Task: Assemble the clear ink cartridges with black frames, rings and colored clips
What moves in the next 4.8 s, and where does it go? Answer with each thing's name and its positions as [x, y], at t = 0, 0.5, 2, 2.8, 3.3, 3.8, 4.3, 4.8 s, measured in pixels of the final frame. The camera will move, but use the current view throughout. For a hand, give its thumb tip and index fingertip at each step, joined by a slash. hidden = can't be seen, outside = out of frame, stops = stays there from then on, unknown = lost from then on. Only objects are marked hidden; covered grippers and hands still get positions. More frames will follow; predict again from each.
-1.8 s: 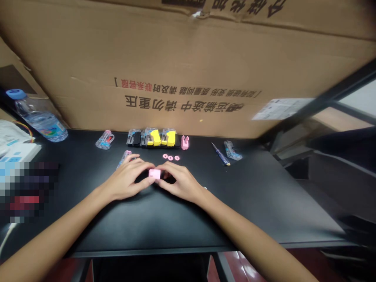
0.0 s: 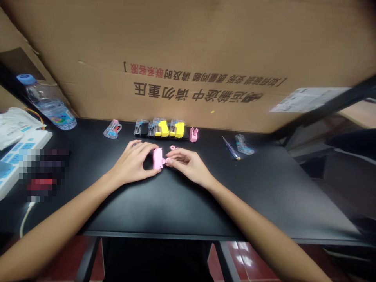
pink plastic clip: [157, 158] [160, 161] [173, 158] [175, 154] [172, 155] stops
clear cartridge body: [135, 143] [135, 143] [135, 143] [143, 156] [150, 156] [155, 155] stops
left hand: [160, 168]/[159, 150] [162, 170]/[162, 152] [151, 157]/[152, 142] [152, 166]/[147, 144] [152, 164]/[157, 140] [159, 164]/[160, 144] stops
right hand: [167, 162]/[166, 159] [162, 166]/[163, 164] [165, 160]/[164, 156] [165, 163]/[166, 153] [165, 159]/[163, 154] [168, 154]/[164, 151] [166, 155]/[163, 155] [166, 155]/[164, 157]

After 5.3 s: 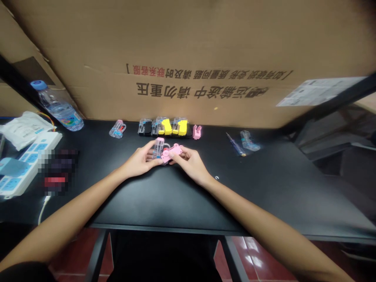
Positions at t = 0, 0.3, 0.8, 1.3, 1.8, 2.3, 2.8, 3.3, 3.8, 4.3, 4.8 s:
pink plastic clip: [173, 152] [174, 153] [172, 146] [170, 147] [170, 146] [170, 148] [165, 142] [153, 129] [153, 127] stops
clear cartridge body: [159, 150] [161, 150] [164, 146] [161, 143] [161, 142] [162, 144] [157, 137] [146, 128] [146, 126] stops
clear cartridge body: [117, 129] [117, 129] [117, 129] [117, 129] [117, 129] [117, 129] [117, 129] [117, 129] [117, 129] [117, 129] [126, 145]
left hand: [164, 161]/[163, 142] [165, 161]/[164, 143] [163, 152]/[160, 155] [165, 158]/[154, 154] [162, 155]/[153, 154] [163, 158]/[154, 157] [159, 149]/[149, 150] [150, 132]/[142, 136] [148, 130]/[143, 133] [139, 135]/[137, 134] [132, 136]/[130, 140]
right hand: [168, 153]/[167, 154] [169, 153]/[167, 152] [180, 153]/[168, 145] [172, 156]/[172, 143] [173, 154]/[178, 137] [171, 155]/[175, 139] [169, 157]/[168, 142] [169, 158]/[166, 145] [168, 160]/[164, 148] [191, 141]/[188, 130] [198, 140]/[195, 132]

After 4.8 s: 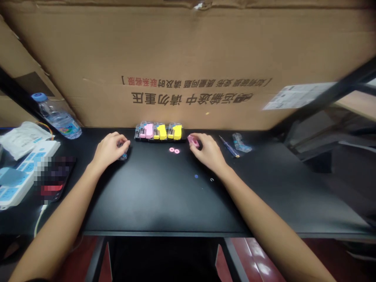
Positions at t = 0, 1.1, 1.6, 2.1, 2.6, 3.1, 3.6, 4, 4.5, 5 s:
pink plastic clip: [193, 141] [163, 160] [157, 160] [157, 161] [158, 163] [160, 165] stops
clear cartridge body: [123, 150] [135, 147] stops
small pink ring: [177, 151] hidden [176, 151] [170, 164] [168, 160] stops
left hand: [129, 142]/[127, 146] [165, 172]/[165, 151] [158, 170]/[158, 153] [158, 171]/[159, 154] [159, 172]/[161, 155] [161, 174]/[164, 156] [161, 176]/[166, 158] stops
right hand: [193, 144]/[189, 137] [166, 158]/[164, 157] [177, 152]/[176, 150] [170, 163]/[171, 164] [166, 160]/[165, 158] [162, 161]/[162, 159] [161, 162]/[166, 158] [163, 163]/[168, 160] [162, 165]/[167, 163] [164, 161]/[168, 159]

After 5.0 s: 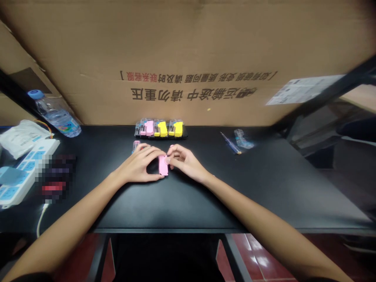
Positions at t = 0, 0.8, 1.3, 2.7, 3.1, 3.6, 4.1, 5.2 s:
pink plastic clip: [163, 164] [163, 157] [157, 156] [159, 158] [160, 158] [163, 160] [169, 154] [165, 158]
clear cartridge body: [136, 146] [136, 146] [136, 146] [136, 146] [136, 146] [136, 146] [137, 152] [146, 154]
small pink ring: [172, 146] [172, 146] [173, 147] [164, 159] [170, 156] hidden hidden hidden
left hand: [163, 175]/[166, 158] [161, 170]/[166, 145] [160, 166]/[160, 147] [160, 169]/[160, 149] [160, 169]/[162, 150] [164, 171]/[162, 150] [141, 157]/[137, 139] [150, 163]/[150, 142]
right hand: [165, 159]/[170, 157] [166, 162]/[166, 162] [173, 152]/[168, 151] [164, 157]/[165, 154] [167, 155]/[166, 149] [162, 161]/[160, 158] [168, 154]/[169, 153] [164, 164]/[162, 152]

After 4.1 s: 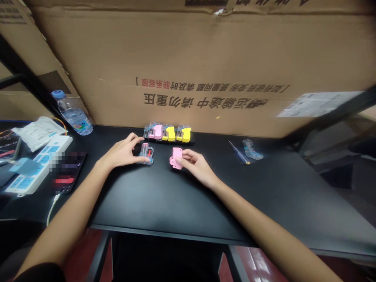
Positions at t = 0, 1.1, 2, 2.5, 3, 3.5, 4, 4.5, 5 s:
pink plastic clip: [176, 158] [172, 162] [180, 160] [176, 161] [176, 161] [175, 161] [176, 157] [177, 151] [179, 146]
clear cartridge body: [146, 154] [155, 156] [165, 154] [165, 155] [165, 153] [166, 154] [164, 155] [169, 148] [167, 145]
left hand: [148, 159]/[145, 141] [157, 165]/[159, 145] [165, 165]/[166, 158] [165, 164]/[169, 154] [166, 165]/[169, 154] [168, 165]/[171, 153] [165, 161]/[166, 153] [159, 149]/[162, 144] [162, 153]/[159, 142]
right hand: [175, 158]/[176, 157] [170, 168]/[169, 155] [174, 160]/[174, 153] [171, 161]/[170, 154] [171, 160]/[171, 152] [171, 160]/[170, 152] [185, 148]/[173, 151] [176, 156]/[173, 150] [185, 148]/[182, 146]

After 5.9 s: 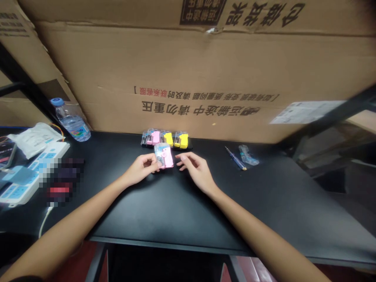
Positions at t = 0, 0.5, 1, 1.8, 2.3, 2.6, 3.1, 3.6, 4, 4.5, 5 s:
pink plastic clip: [168, 158] [167, 157] [166, 153] [173, 147] [178, 139] stops
clear cartridge body: [160, 155] [159, 154] [158, 152] [166, 148] [172, 138] stops
left hand: [164, 165]/[151, 167] [163, 164]/[152, 168] [162, 160]/[152, 165] [164, 162]/[159, 165] [165, 168]/[164, 167] [166, 169]/[164, 168] [156, 164]/[157, 164] [145, 153]/[139, 140] [145, 153]/[142, 141] stops
right hand: [180, 156]/[176, 159] [188, 150]/[186, 147] [172, 168]/[167, 166] [177, 159]/[174, 155] [180, 153]/[177, 151] [177, 156]/[172, 145] [188, 152]/[180, 169] [190, 154]/[193, 143] [185, 156]/[188, 144] [185, 157]/[190, 145] [189, 156]/[190, 146]

